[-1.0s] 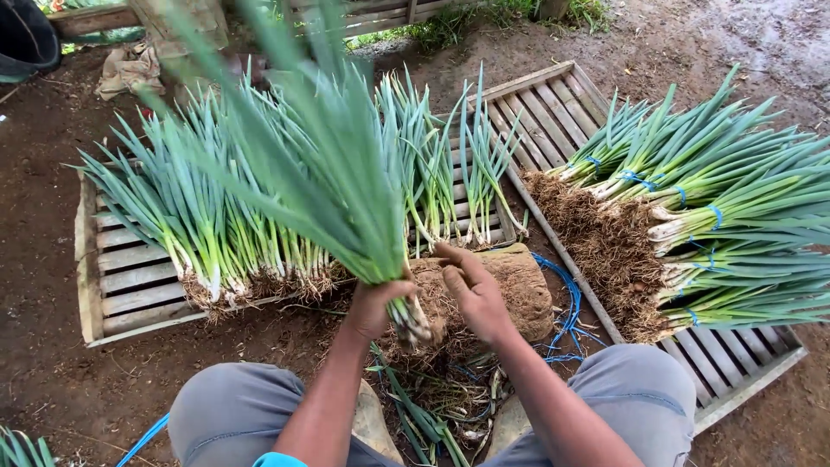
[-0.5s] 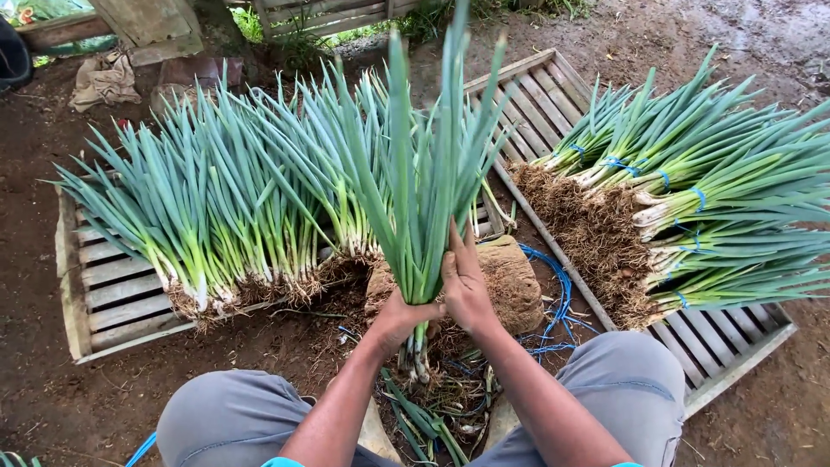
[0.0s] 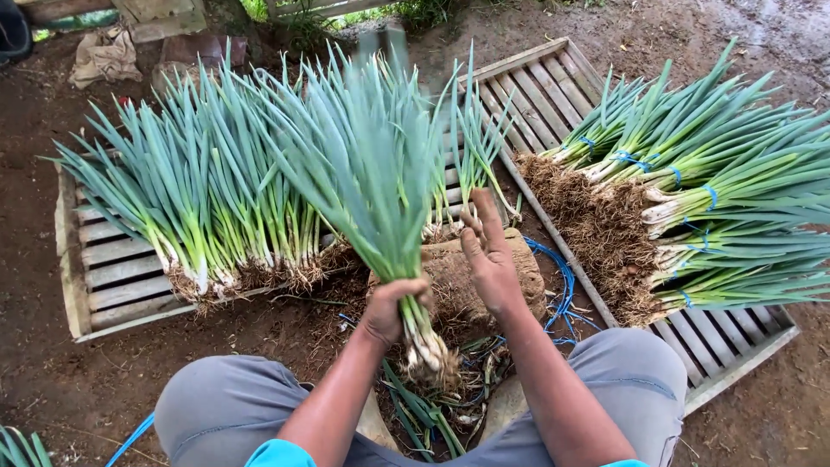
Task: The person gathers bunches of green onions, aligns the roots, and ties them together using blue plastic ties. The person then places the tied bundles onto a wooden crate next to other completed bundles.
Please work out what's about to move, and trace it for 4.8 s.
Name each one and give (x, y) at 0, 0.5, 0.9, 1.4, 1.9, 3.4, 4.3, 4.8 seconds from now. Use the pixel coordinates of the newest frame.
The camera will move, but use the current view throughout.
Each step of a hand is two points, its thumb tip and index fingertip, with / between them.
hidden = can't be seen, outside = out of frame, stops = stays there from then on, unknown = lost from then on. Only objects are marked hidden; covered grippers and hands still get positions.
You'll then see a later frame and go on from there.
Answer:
bunch of green onions: (379, 221) (323, 213) (296, 206) (266, 191) (301, 197) (328, 201) stops
single green onion: hidden (384, 210) (384, 210) (384, 207) (413, 194) (366, 197) hidden hidden
left hand: (425, 282)/(423, 267) (392, 257)/(384, 249) (370, 246)/(359, 238) (337, 243)/(330, 234) (350, 254)/(353, 227) (390, 247)/(398, 230) (388, 243)/(380, 226) (388, 242)/(379, 227)
right hand: (464, 229)/(474, 185) (388, 323)/(396, 290) (398, 297)/(391, 267) (396, 288)/(407, 277) (422, 241)/(420, 223) (404, 278)/(405, 253) (404, 271)/(391, 253) (409, 271)/(399, 249)

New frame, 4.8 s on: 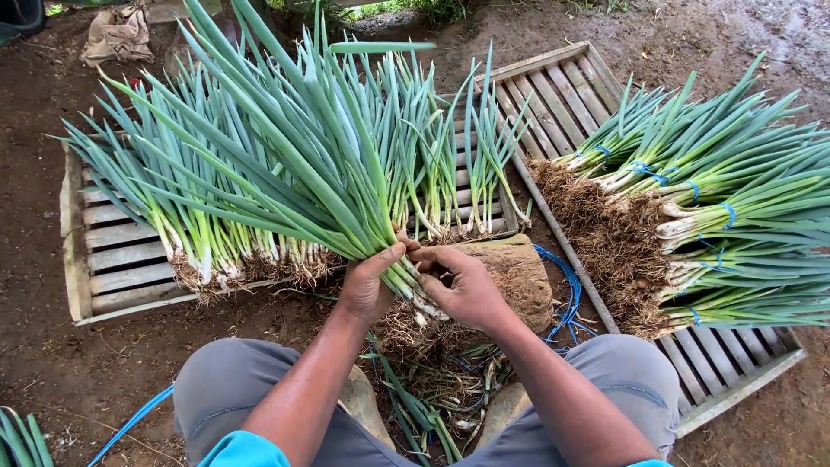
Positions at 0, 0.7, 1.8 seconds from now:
bunch of green onions: (341, 201) (295, 203) (492, 204)
left hand: (402, 246)/(393, 230) (376, 227)/(363, 218) (458, 301)/(451, 273)
right hand: (422, 276)/(413, 254) (465, 231)/(445, 227) (445, 264)/(447, 234)

